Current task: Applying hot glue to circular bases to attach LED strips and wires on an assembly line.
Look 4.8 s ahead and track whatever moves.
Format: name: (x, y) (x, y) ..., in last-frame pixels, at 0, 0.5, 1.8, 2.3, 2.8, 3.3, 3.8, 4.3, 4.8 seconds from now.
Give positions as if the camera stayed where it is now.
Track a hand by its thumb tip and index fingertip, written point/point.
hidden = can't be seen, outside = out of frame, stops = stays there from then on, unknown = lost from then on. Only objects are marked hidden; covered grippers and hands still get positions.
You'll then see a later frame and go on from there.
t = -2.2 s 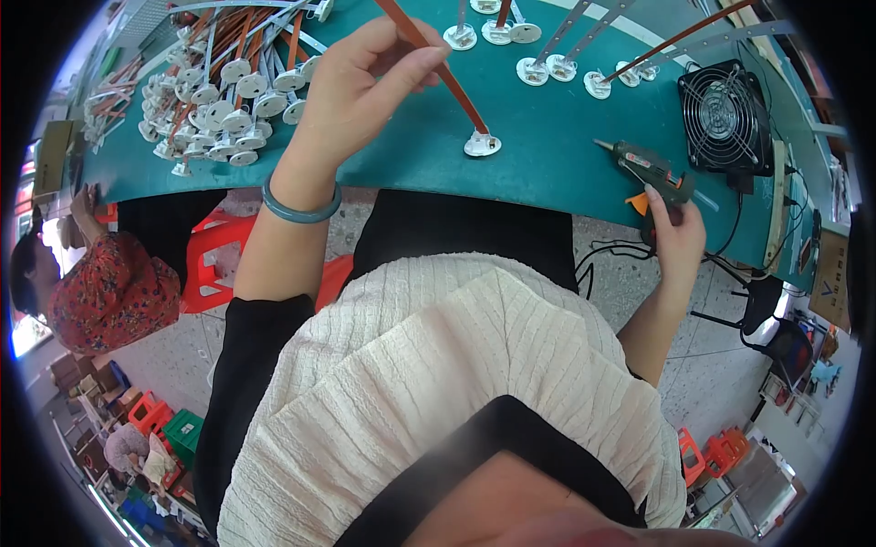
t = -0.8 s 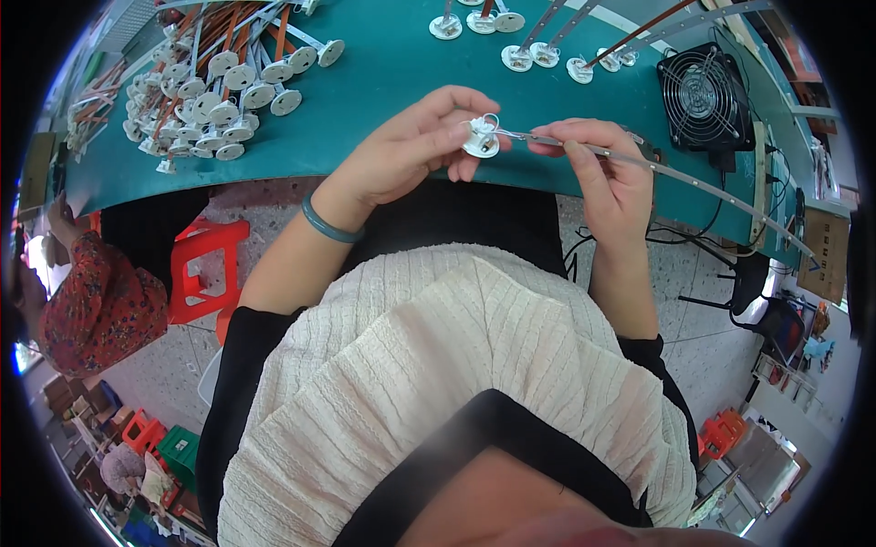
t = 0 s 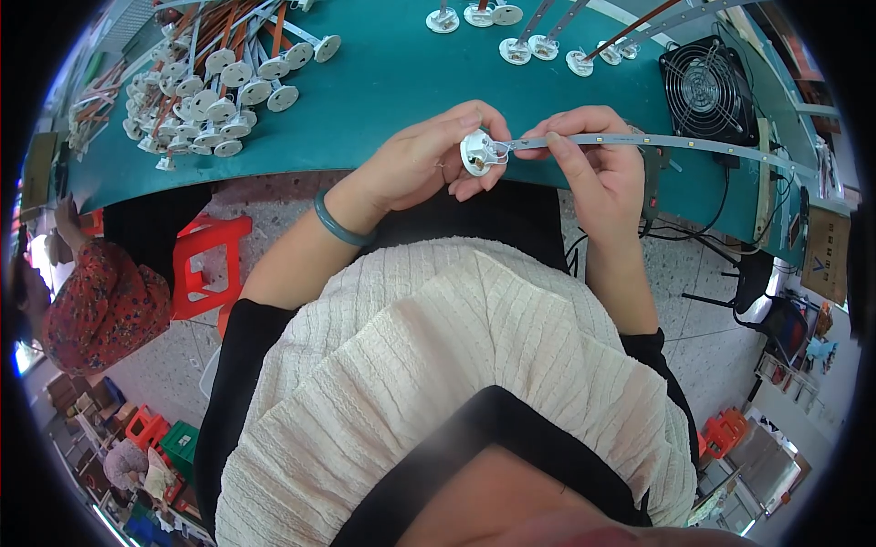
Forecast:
LED strip with round white base: (479, 152) (483, 152) (421, 134) (449, 133) (459, 106) (470, 111) (465, 104) (461, 105) (468, 119)
left hand: (474, 109)/(505, 141) (476, 108)/(504, 142) (391, 29)/(481, 22) (402, 56)/(454, 45) (438, 99)/(439, 65) (466, 104)/(468, 92) (370, 44)/(383, 26) (415, 68)/(419, 40) (452, 68)/(447, 60)
right hand: (555, 137)/(550, 124) (539, 147)/(542, 131) (492, 98)/(496, 103) (481, 116)/(492, 117) (477, 99)/(486, 93) (492, 106)/(495, 98) (483, 96)/(489, 86) (483, 102)/(489, 77) (464, 99)/(469, 90)

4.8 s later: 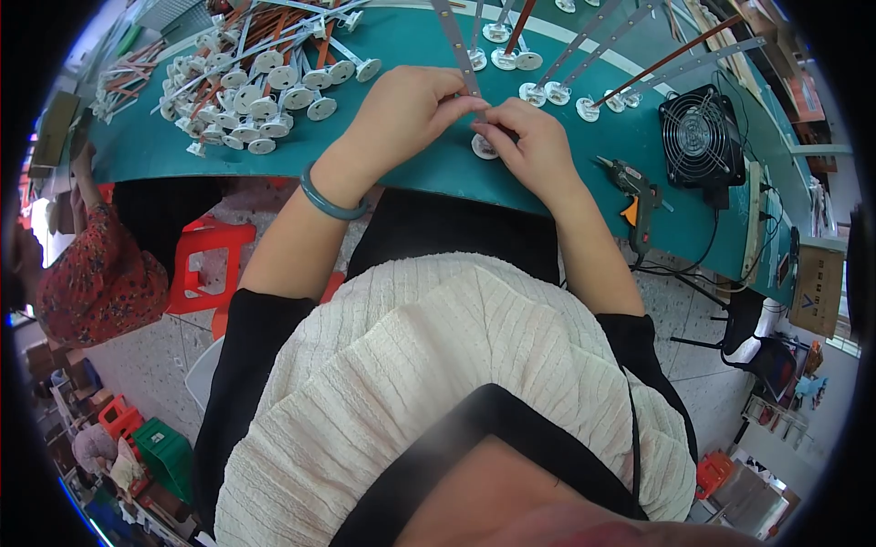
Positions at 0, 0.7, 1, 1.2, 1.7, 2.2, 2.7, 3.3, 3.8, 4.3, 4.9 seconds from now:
left hand: (474, 99)/(470, 92) (341, 48)/(357, 43) (425, 92)/(451, 110) (424, 91)/(459, 108) (278, 276)/(264, 258) (456, 212)/(475, 177) (494, 212)/(507, 199) (349, 206)/(353, 190) (301, 219)/(302, 197) (299, 178)/(304, 152) (201, 117)/(202, 103)
right hand: (479, 128)/(483, 122) (485, 129)/(488, 125) (499, 116)/(501, 108) (496, 120)/(499, 111) (556, 156)/(559, 144) (438, 204)/(425, 154) (465, 202)/(463, 190) (364, 141)/(356, 125) (301, 174)/(299, 175) (294, 252)/(301, 237) (343, 234)/(325, 224)

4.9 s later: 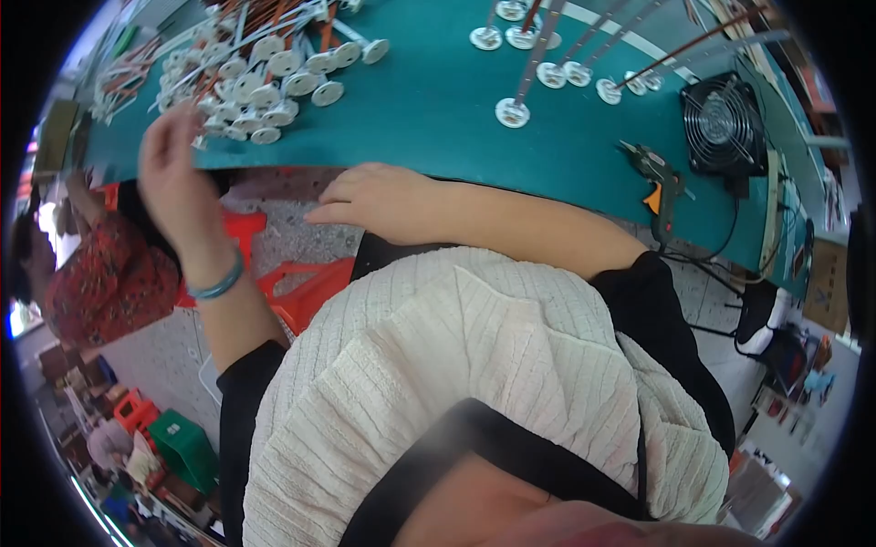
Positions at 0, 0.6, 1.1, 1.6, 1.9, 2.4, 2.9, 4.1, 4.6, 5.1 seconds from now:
dark green hot glue gun: (656, 170) (656, 170) (656, 170) (656, 170) (652, 169) (668, 166) (580, 143) (566, 135) stops
LED strip with round white base: (512, 112) (512, 114) (513, 118) (512, 116) (507, 111) (499, 108) stops
left hand: (198, 114)/(198, 99) (514, 113)/(533, 78) (514, 107)/(530, 69) (524, 108)/(533, 77) (520, 97)/(522, 84) (508, 88)/(516, 75) (505, 93)/(515, 82) (504, 90)/(515, 80) stops
right hand: (355, 225)/(335, 215) (557, 119)/(559, 107) (530, 102)/(535, 95) (805, 272)/(774, 272) (665, 195)/(673, 205) (650, 198)/(659, 190) (570, 177)/(569, 155) (555, 164)/(562, 159) (556, 163)/(564, 154) (557, 161)/(562, 150)

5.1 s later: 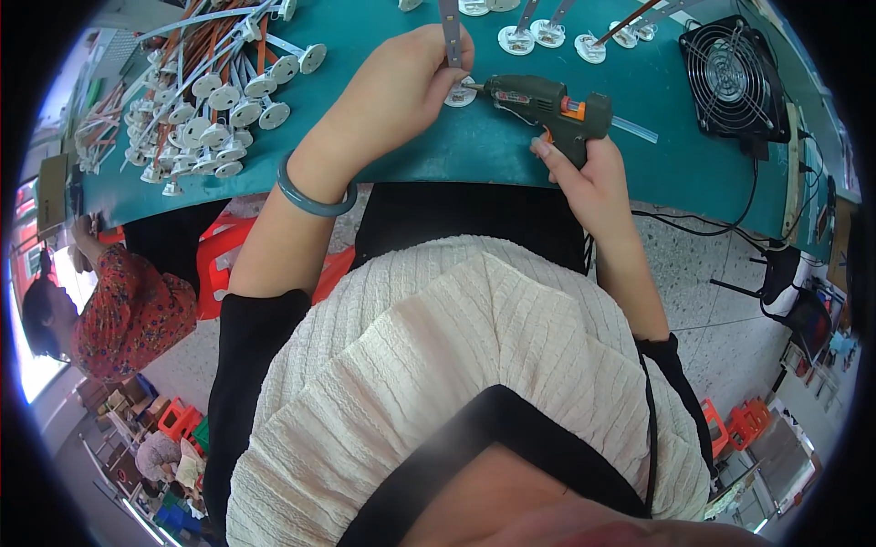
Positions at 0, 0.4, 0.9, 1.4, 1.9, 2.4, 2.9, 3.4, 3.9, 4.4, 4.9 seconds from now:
dark green hot glue gun: (546, 107) (555, 108) (554, 100) (558, 99) (560, 105) (554, 111) (604, 92) (604, 94) (618, 104) (610, 102) (609, 104)
LED strip with round white base: (458, 92) (466, 86) (468, 84) (471, 84) (469, 85) (467, 84) (470, 34) stops
LED strip with round white base: (409, 3) (409, 3) (409, 3) (409, 3) (409, 3) (409, 3) (409, 3) (409, 3) (414, 5) (422, 4) (428, 3)
left hand: (457, 66)/(462, 60) (455, 70)/(461, 62) (456, 65)/(466, 61) (457, 66)/(467, 60) (457, 66)/(467, 60) (454, 64)/(466, 56) (468, 15)/outside (422, 48)/(378, 58) outside outside (185, 81)/(182, 77)
right hand: (539, 142)/(545, 127) (544, 146)/(546, 121) (538, 136)/(546, 119) (539, 136)/(550, 123) (541, 143)/(552, 126) (541, 149)/(547, 135) (586, 123)/(576, 109) (592, 130)/(583, 114) (602, 142)/(593, 123) stops

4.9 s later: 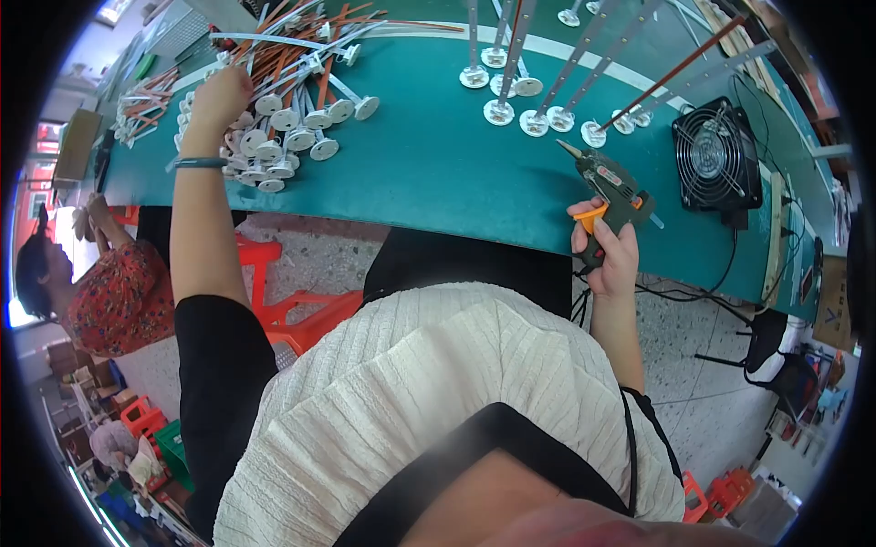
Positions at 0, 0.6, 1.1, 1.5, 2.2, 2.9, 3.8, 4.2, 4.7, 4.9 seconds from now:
dark green hot glue gun: (610, 186) (613, 191) (609, 194) (604, 196) (606, 221) (606, 221) (606, 221) (606, 221) (616, 211) (590, 195)
LED strip with round white base: hidden (404, 107) (453, 145) (448, 145) (509, 195) (492, 247) (494, 251) (510, 197) (475, 163) (476, 163)
left hand: (245, 90)/(242, 85) (287, 80)/(302, 69) (411, 165)/(414, 145) (469, 134)/(466, 116) (505, 155)/(506, 149) (192, 183)/(190, 158) (182, 208)/(178, 199) (484, 163)/(492, 154) (485, 140)/(498, 108) (481, 138)/(496, 110)
right hand: (598, 219)/(593, 198) (596, 220)/(593, 198) (591, 225)/(590, 200) (589, 227)/(589, 201) (610, 228)/(624, 221) (475, 209)/(475, 216) (496, 198)/(482, 223) (546, 213)/(552, 195) (605, 247)/(626, 230) (590, 225)/(600, 200)

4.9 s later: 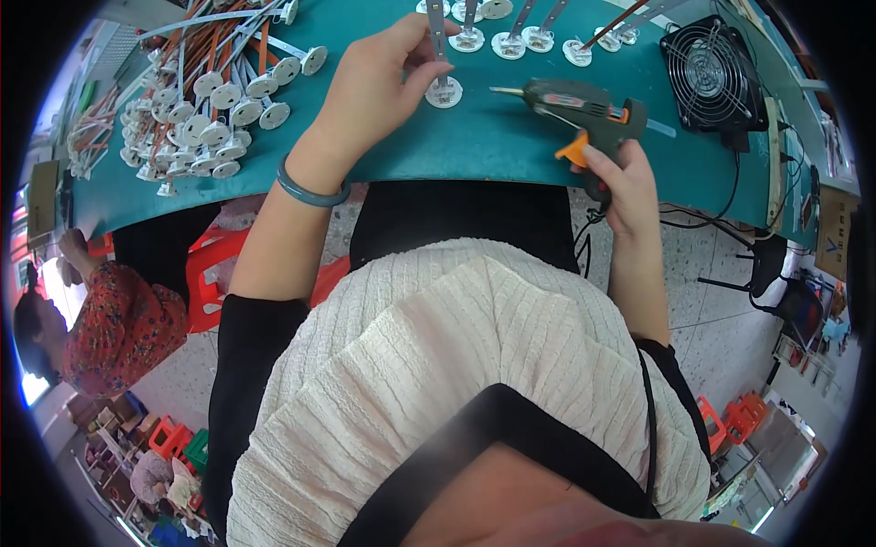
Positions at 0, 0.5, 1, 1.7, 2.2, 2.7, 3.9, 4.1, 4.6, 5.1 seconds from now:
dark green hot glue gun: (582, 112) (528, 103) (528, 104) (531, 105) (538, 104) (536, 106) (600, 98) (599, 101) (634, 127) (636, 130)
LED strip with round white base: (442, 92) (444, 91) (445, 91) (446, 92) (455, 91) (456, 89) (419, 34) stops
left hand: (443, 64)/(457, 30) (450, 67)/(458, 37) (449, 67)/(454, 42) (447, 64)/(452, 52) (447, 69)/(456, 61) (446, 68)/(453, 59) (413, 9)/outside (412, 15)/outside (383, 28)/outside (362, 18)/(354, 4)
right hand: (584, 147)/(590, 120) (530, 135)/(532, 103) (523, 138)/(534, 110) (524, 139)/(534, 113) (531, 137)/(537, 104) (522, 139)/(537, 116) (598, 129)/(588, 109) (599, 131)/(590, 111) (645, 140)/(637, 144) (650, 146)/(644, 146)

